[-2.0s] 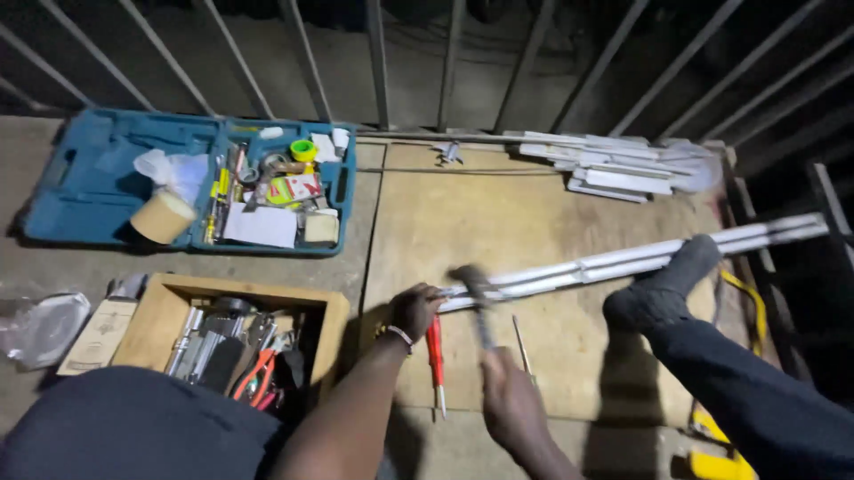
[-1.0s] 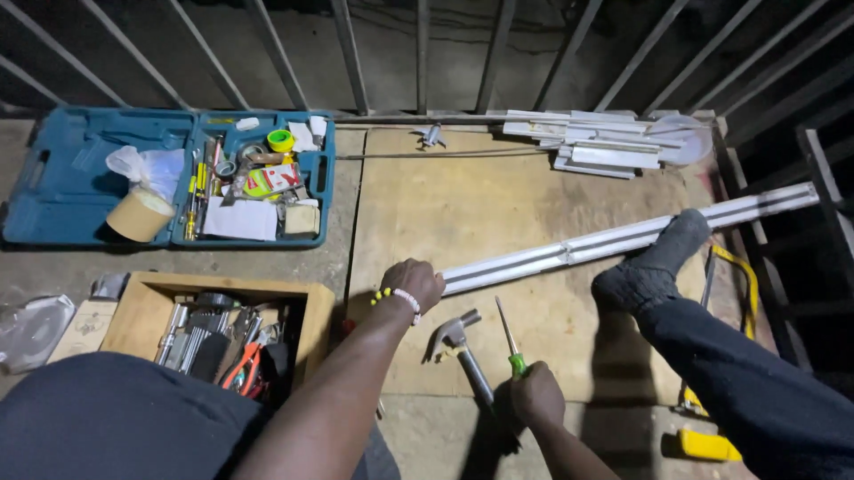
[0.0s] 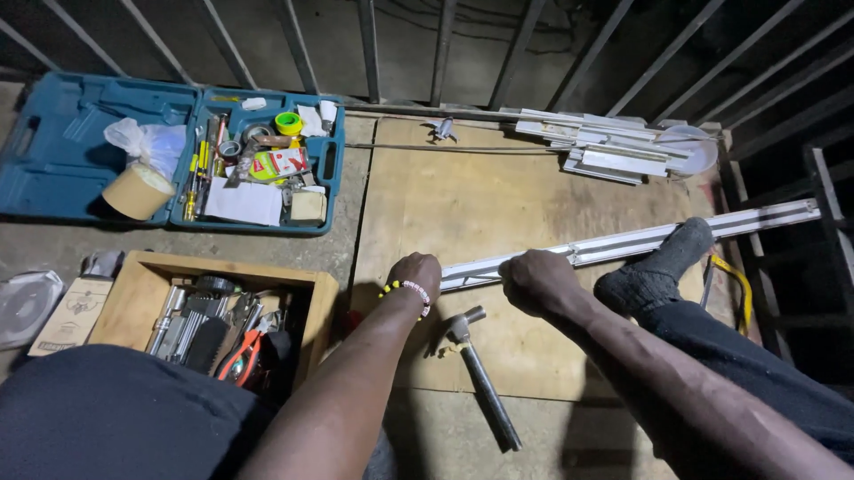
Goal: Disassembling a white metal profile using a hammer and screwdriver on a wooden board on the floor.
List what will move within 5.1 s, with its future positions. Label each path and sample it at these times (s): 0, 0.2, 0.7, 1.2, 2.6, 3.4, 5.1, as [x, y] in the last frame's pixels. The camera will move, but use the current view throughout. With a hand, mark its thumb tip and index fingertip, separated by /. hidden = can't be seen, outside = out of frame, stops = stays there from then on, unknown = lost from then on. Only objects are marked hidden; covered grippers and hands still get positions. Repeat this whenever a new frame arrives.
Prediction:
green-handled screwdriver: [496, 277] [489, 274] [475, 272] [476, 279] [459, 326] [465, 288] [537, 259]
long white metal profile: [622, 245] [622, 246] [619, 245] [621, 253] [615, 262] [615, 247] [601, 243]
left hand: [429, 280]/[428, 281] [429, 280]/[428, 281] [428, 281]/[427, 285] [424, 284]/[425, 286] [423, 282]/[417, 278] [416, 269]/[416, 271] [406, 272]/[406, 271]
right hand: [509, 279]/[517, 284] [501, 275]/[511, 279] [494, 272]/[499, 276] [487, 271]/[490, 280] [448, 348]/[463, 321] [475, 303]/[474, 300] [548, 268]/[545, 269]

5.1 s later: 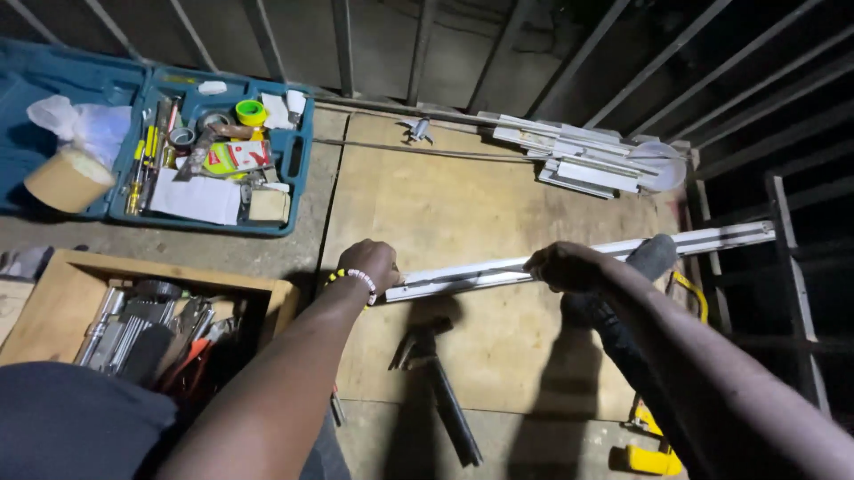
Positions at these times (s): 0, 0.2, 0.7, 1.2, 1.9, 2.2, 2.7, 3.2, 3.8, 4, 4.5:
green-handled screwdriver: [522, 268] [514, 273] [518, 276] [508, 271] [493, 285] [498, 304] [503, 304] [488, 287] [495, 283] stops
long white metal profile: [587, 260] [582, 259] [602, 259] [601, 254] [597, 259] [595, 262] [611, 268] [603, 265] [606, 253] [605, 267] [608, 265]
flat slotted metal tool: hidden hidden hidden hidden [407, 286] [400, 288] [402, 286] [399, 285] [381, 276] [390, 290] [395, 286]
right hand: [532, 277]/[528, 278] [528, 282]/[525, 284] [531, 275]/[534, 282] [527, 273]/[529, 280] [507, 293]/[511, 297] [503, 316]/[500, 312] [501, 319]/[498, 316] [492, 311]/[493, 311] [498, 306]/[495, 295] [510, 296]/[509, 299] [511, 312]/[513, 303]

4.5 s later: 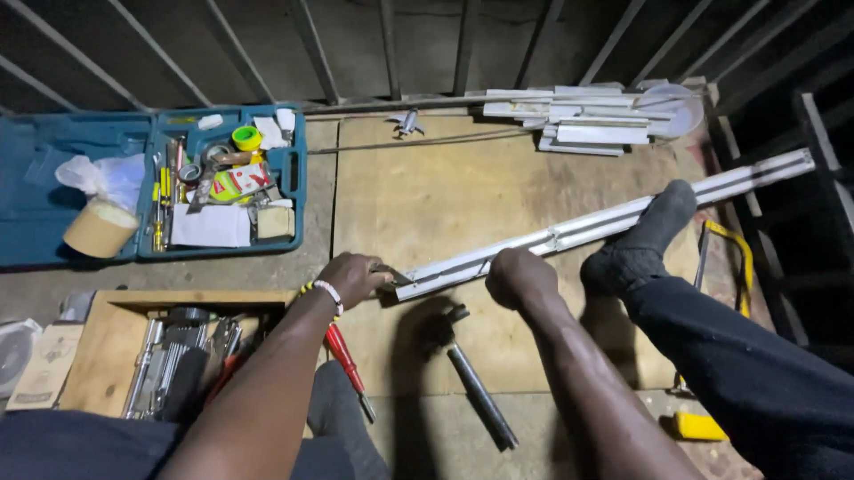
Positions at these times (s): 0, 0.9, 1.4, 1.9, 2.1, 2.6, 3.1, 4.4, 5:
green-handled screwdriver: [488, 264] [526, 332] [503, 297] [500, 264] [466, 259] [456, 265] [483, 260] [501, 259] [464, 297]
long white metal profile: [603, 224] [604, 225] [591, 227] [584, 229] [584, 219] [585, 223] [587, 219] [612, 222] [596, 237]
left hand: [388, 278]/[382, 279] [399, 280]/[390, 275] [402, 276]/[403, 275] [395, 277]/[397, 276] [399, 274]/[401, 272] [397, 276]/[398, 274] stops
right hand: [505, 287]/[508, 277] [534, 343]/[532, 338] [516, 312]/[507, 305] [507, 265]/[505, 264] [473, 267]/[472, 268] [465, 263]/[467, 266] [496, 259]/[499, 260] [502, 269]/[509, 272] [468, 312]/[475, 303]

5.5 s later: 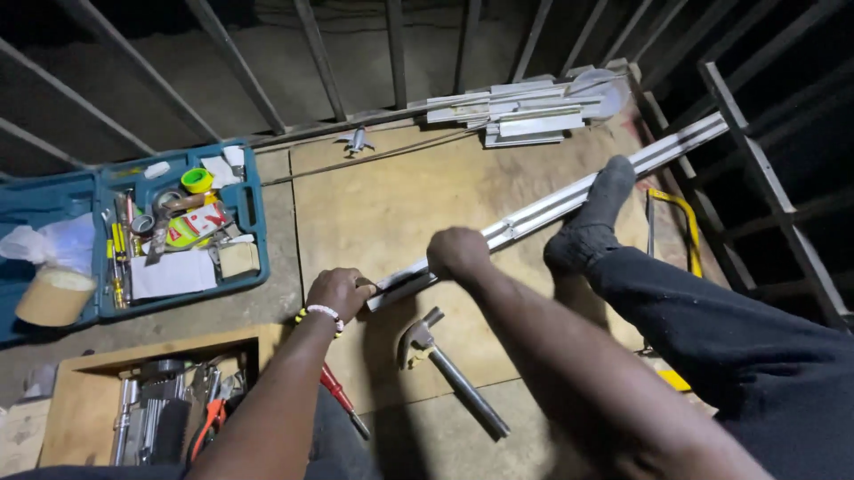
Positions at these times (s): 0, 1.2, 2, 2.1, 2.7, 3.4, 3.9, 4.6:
left hand: [369, 289]/[364, 288] [384, 274]/[366, 290] [363, 273]/[356, 276] [358, 261]/[354, 266] [367, 247]/[356, 256] [365, 242]/[355, 251] [367, 240]/[356, 250] [363, 254]/[357, 259]
right hand: [438, 253]/[442, 256] [439, 291]/[446, 291] [432, 292]/[438, 291] [430, 292]/[437, 293] [439, 290]/[444, 295] [438, 291]/[437, 291] [443, 292]/[441, 287] [442, 280]/[446, 280]

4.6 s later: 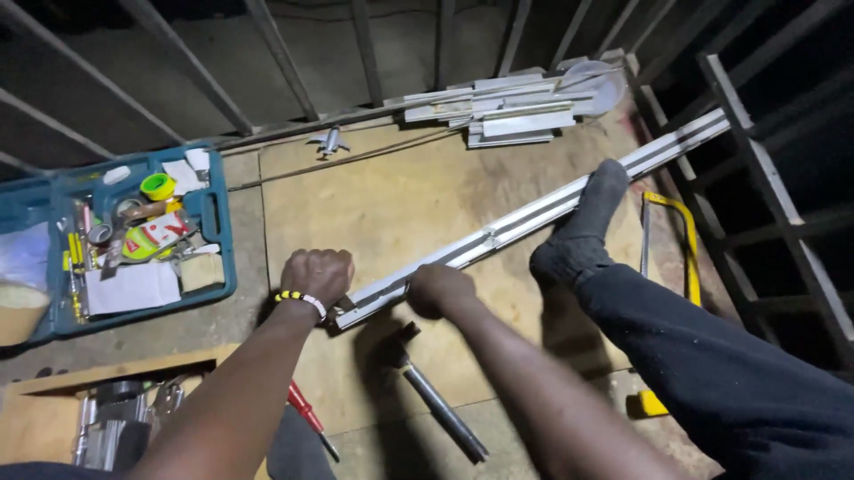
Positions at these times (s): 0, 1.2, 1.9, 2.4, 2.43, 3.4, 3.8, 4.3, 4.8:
green-handled screwdriver: [406, 285] hidden [485, 252] [485, 263] [484, 263] [481, 248] hidden hidden hidden
flat slotted metal tool: [340, 305] [344, 302] [337, 294] [347, 308] [346, 307] hidden hidden [418, 266] [418, 263]
left hand: [340, 265]/[335, 269] [337, 262]/[333, 270] [334, 253]/[330, 263] [341, 306]/[335, 301] [340, 303]/[335, 302] [421, 279]/[416, 280] [392, 290]/[399, 287] [416, 267]/[410, 269] [462, 272]/[457, 271]
right hand: [422, 295]/[428, 294] [480, 225]/[482, 229] [492, 273]/[492, 269] [492, 280]/[486, 273] [491, 278]/[485, 274] [487, 268]/[482, 278] [488, 266]/[484, 276] [495, 257]/[497, 260] [497, 263]/[503, 263]

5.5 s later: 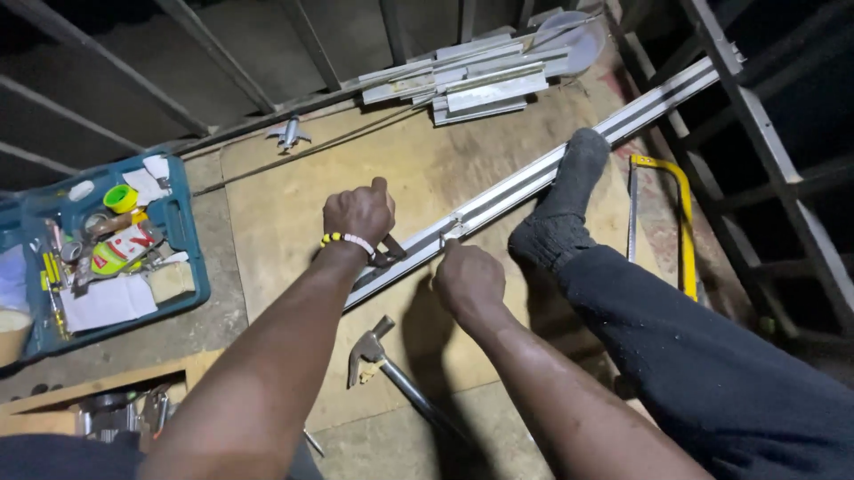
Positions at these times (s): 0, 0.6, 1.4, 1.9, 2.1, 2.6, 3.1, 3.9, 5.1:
green-handled screwdriver: [444, 244] [440, 259] [456, 254] [456, 276] [443, 246] [411, 243] [417, 241] [430, 224] hidden
long white metal profile: [510, 195] [493, 193] [518, 184] [501, 189] [504, 174] [502, 194] [501, 195] [503, 181] [506, 176]
flat slotted metal tool: [387, 249] [374, 245] [397, 237] [381, 231] [346, 230] [280, 270] [168, 283] [334, 236] hidden
left hand: [377, 195]/[374, 189] [377, 186]/[376, 180] [360, 170]/[359, 170] [371, 160]/[369, 154] [336, 155]/[339, 142] [271, 166]/[272, 163] [196, 202]/[133, 202] [329, 226]/[325, 220] [359, 256]/[359, 251]
right hand: [448, 236]/[448, 260] [451, 276]/[453, 266] [451, 271]/[454, 267] [464, 300]/[475, 300] [451, 265]/[458, 241] [432, 233]/[439, 237] [437, 236]/[439, 228] [454, 218]/[458, 216] [434, 216]/[437, 226]

